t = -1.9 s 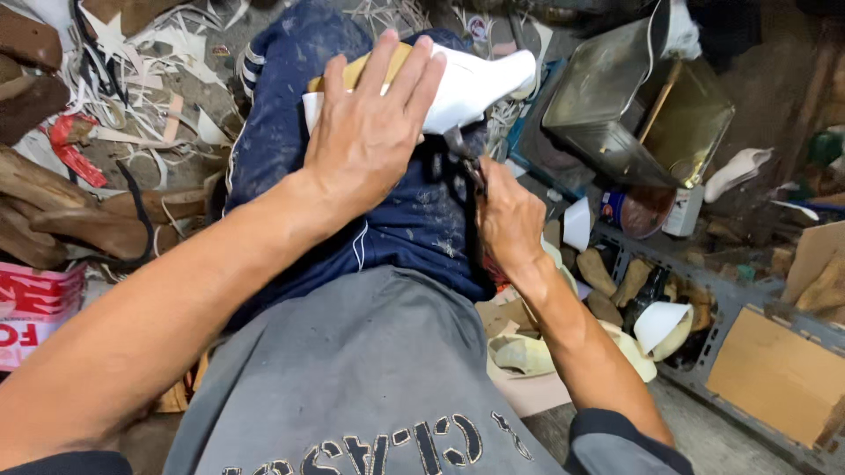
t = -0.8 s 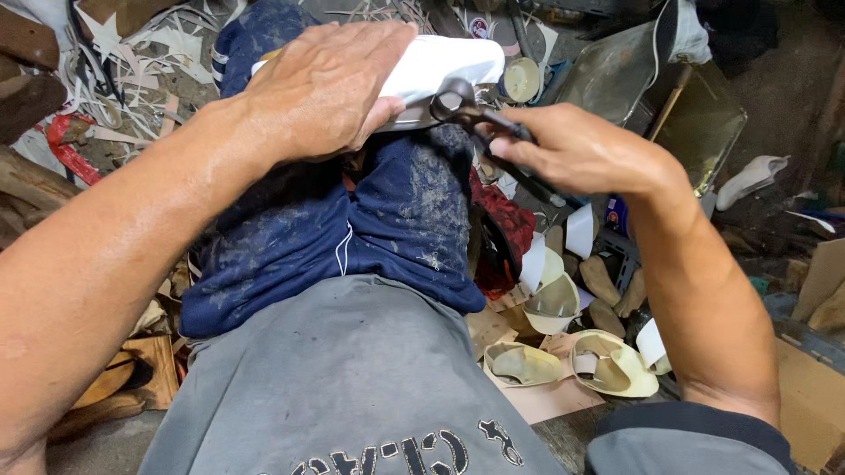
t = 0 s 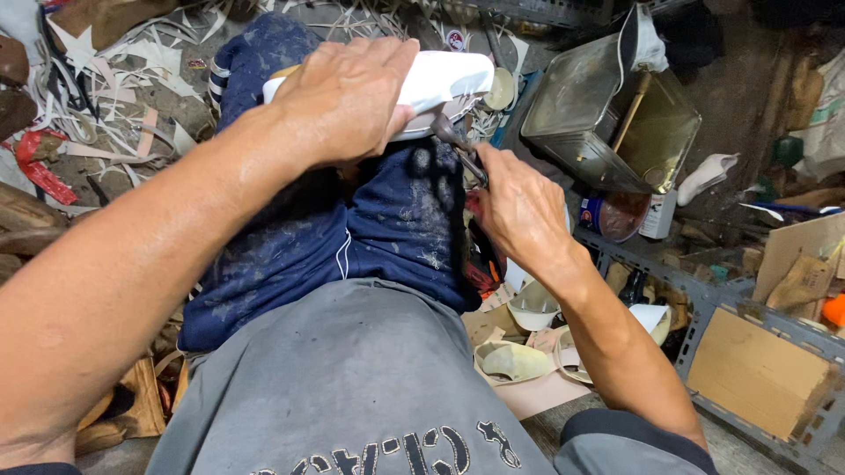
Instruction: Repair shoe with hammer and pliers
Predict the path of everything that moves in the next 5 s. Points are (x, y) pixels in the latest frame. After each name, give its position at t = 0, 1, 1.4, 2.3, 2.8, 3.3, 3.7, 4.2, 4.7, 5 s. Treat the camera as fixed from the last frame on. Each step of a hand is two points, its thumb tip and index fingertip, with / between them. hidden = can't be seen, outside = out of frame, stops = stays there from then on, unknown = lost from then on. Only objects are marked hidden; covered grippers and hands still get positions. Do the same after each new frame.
white shoe on wooden last: (383, 87) (390, 92) (380, 101) (383, 107) (386, 101) (395, 105) (383, 106) stops
metal pincer pliers: (473, 164) (484, 156) (470, 174) (476, 144) (511, 173) (484, 159) (465, 213) (489, 164) (469, 173) (485, 171)
left hand: (411, 118)/(405, 65) (416, 130)/(414, 54) (427, 128)/(410, 59) (400, 117)/(421, 63) (407, 112)/(420, 57) (408, 124)/(432, 67) (403, 123)/(425, 65) (405, 130)/(427, 69) (399, 131)/(425, 66) (399, 133)/(423, 74)
right hand: (482, 188)/(478, 149) (487, 153)/(482, 144) (465, 180)/(477, 170) (478, 151)/(469, 170) (520, 180)/(497, 178) (502, 159)/(495, 153) (467, 217)/(456, 210) (495, 164)/(508, 151) (471, 187)/(453, 191) (484, 185)/(486, 176)

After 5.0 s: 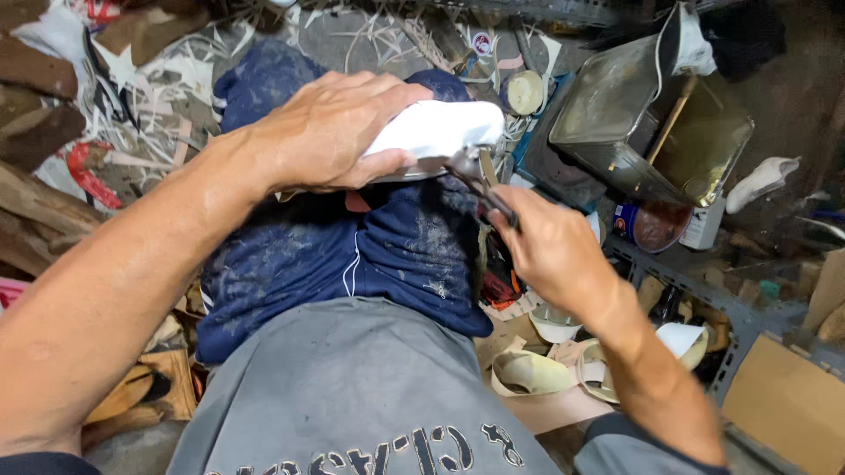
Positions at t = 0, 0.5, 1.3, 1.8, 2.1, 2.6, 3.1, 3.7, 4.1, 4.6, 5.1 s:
white shoe on wooden last: (393, 142) (379, 133) (386, 117) (374, 118) (377, 118) (371, 119) (378, 122) (373, 121) (370, 127) (369, 122) (367, 129)
metal pincer pliers: (495, 202) (475, 239) (426, 280) stops
left hand: (405, 167)/(430, 107) (404, 138)/(424, 72) (422, 101)/(423, 79) (426, 103)/(418, 77) (419, 80)/(404, 83) (419, 78)/(401, 80) (419, 78)/(405, 80) (419, 62)/(400, 71) (424, 82)/(405, 84) (420, 61)/(401, 67) (412, 91)/(401, 91)
right hand: (492, 219)/(494, 209) (461, 255)/(470, 249) (445, 106)/(454, 67) (441, 59)/(447, 64) (439, 71)/(445, 56) (428, 63)/(443, 59) (455, 47)/(450, 60) (435, 54)/(447, 68) (442, 64)/(448, 72) (426, 78)/(441, 75) (436, 68)/(444, 81)

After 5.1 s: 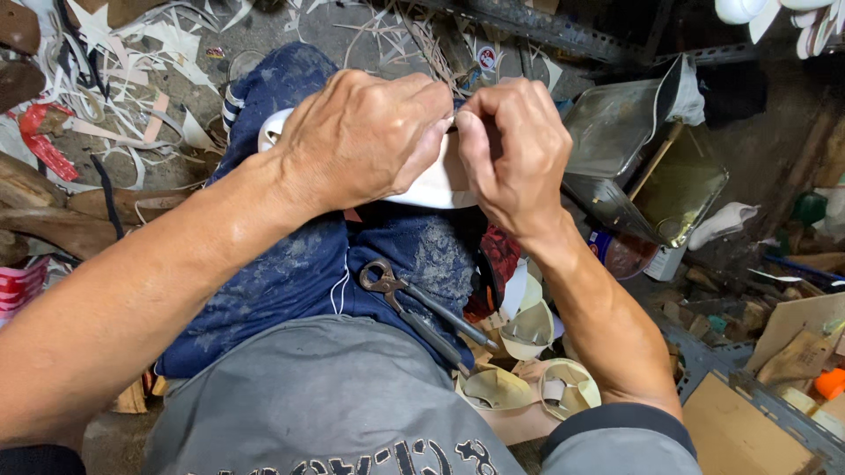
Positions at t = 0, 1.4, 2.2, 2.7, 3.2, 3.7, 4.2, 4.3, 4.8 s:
white shoe on wooden last: (383, 156) (384, 157) (397, 166) (429, 253) (482, 279) (527, 283) (464, 251) (463, 254) (427, 208)
left hand: (436, 121)/(424, 119) (438, 120)/(415, 123) (346, 235)/(311, 117) (335, 309)/(364, 274) (435, 374)/(472, 352) (518, 376)/(548, 345) (476, 359)/(437, 327) (483, 361)/(443, 339) (357, 277)/(345, 173)
right hand: (470, 109)/(474, 119) (466, 115)/(466, 125) (541, 180)/(515, 154) (547, 225)/(513, 187) (551, 202)/(510, 173) (538, 196)/(506, 175) (532, 187)/(495, 167) (536, 191)/(497, 169) (541, 209)/(508, 186)

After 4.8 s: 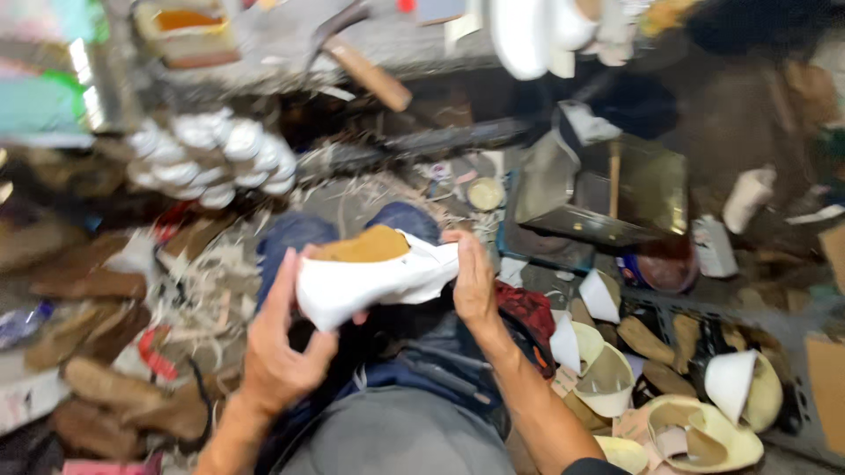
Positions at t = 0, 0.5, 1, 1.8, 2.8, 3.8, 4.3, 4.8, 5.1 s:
white shoe on wooden last: (374, 270) (338, 287) (344, 286) (341, 260) (332, 249) (336, 234) (344, 245) (340, 246) (318, 249)
metal pincer pliers: (442, 369) (442, 369) (442, 369) (401, 357) (425, 368) (425, 368) (425, 368) (429, 372) (428, 376)
left hand: (332, 329)/(299, 262) (322, 308)/(288, 270) (324, 301)/(301, 268) (326, 305)/(312, 249) (298, 277)/(297, 254) (308, 248)/(309, 223) (321, 289)/(310, 251) (313, 286)/(304, 253) (297, 272)/(292, 251)
right hand: (466, 243)/(443, 239) (410, 244)/(399, 246) (409, 244)/(398, 248) (417, 368)/(418, 348) (342, 273)/(329, 235) (329, 229)/(336, 225) (417, 303)/(430, 300) (439, 369)/(443, 359) (345, 284)/(337, 237)

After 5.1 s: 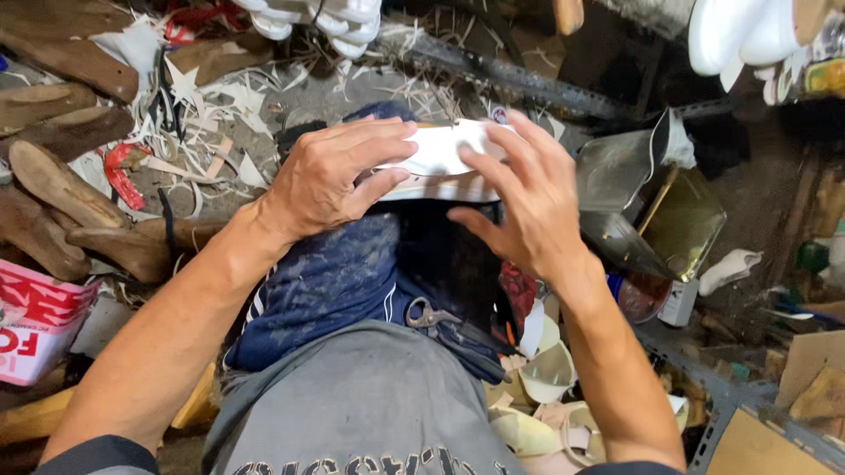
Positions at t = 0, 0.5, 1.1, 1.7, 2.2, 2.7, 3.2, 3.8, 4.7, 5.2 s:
white shoe on wooden last: (442, 158) (445, 142) (465, 151) (452, 154) (447, 137) (451, 129) (454, 137) (455, 131) (465, 134) (454, 137)
metal pincer pliers: (456, 330) (456, 330) (456, 330) (454, 321) (502, 294) (475, 235) (479, 234) (486, 216) (475, 234) (463, 232)
left hand: (408, 174)/(414, 146) (404, 112)/(400, 110) (423, 110)/(412, 116) (406, 184)/(416, 128) (413, 173)/(436, 122) (418, 169)/(444, 127) (421, 174)/(448, 139) (431, 155)/(455, 120) (427, 166)/(458, 120) (456, 177)/(463, 100)
right hand: (450, 210)/(469, 155) (439, 167)/(454, 117) (447, 172)/(460, 120) (468, 312)/(484, 303) (495, 295)/(458, 278) (466, 250)/(462, 233) (472, 247)/(472, 220) (483, 236)/(479, 247) (470, 254)/(472, 243) (458, 243)/(469, 242)

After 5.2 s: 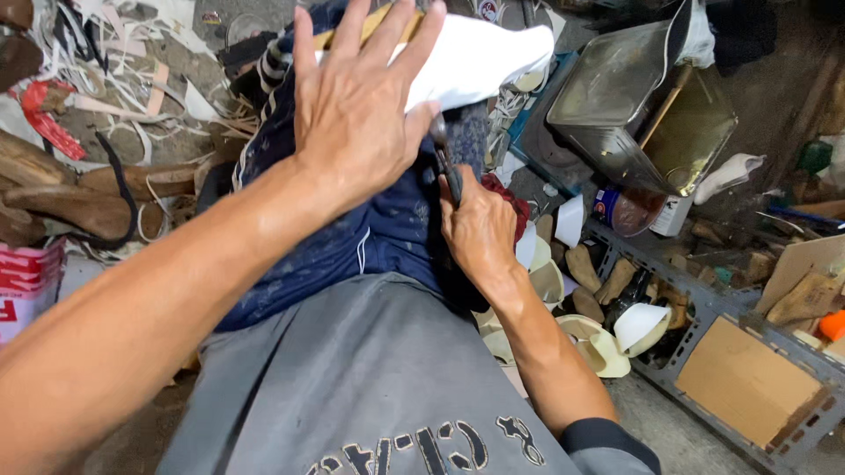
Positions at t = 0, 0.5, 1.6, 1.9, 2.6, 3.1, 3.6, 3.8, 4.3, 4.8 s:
white shoe on wooden last: (429, 59) (437, 64) (420, 51) (407, 53) (416, 73) (421, 74) (421, 67) (423, 65) (425, 78) (451, 82)
metal pincer pliers: (449, 172) (499, 162) (484, 225) (482, 222) (504, 183) (494, 165) (501, 161) (502, 170) (498, 163) (497, 173)
left hand: (434, 112)/(437, 6) (437, 87)/(418, 21) (478, 94)/(469, 4) (491, 43)/(477, 56) (411, 107)/(467, 38) (434, 98)/(463, 30) (435, 111)/(461, 27) (440, 94)/(461, 21) (440, 109)/(463, 33) (438, 119)/(473, 41)
right hand: (443, 186)/(456, 183) (486, 193)/(535, 135) (486, 211)/(457, 195) (462, 235)/(447, 201) (504, 193)/(504, 157) (498, 188)/(512, 166) (499, 189)/(496, 154) (512, 202)/(513, 150) (496, 188)/(499, 166) (492, 166)/(500, 140)

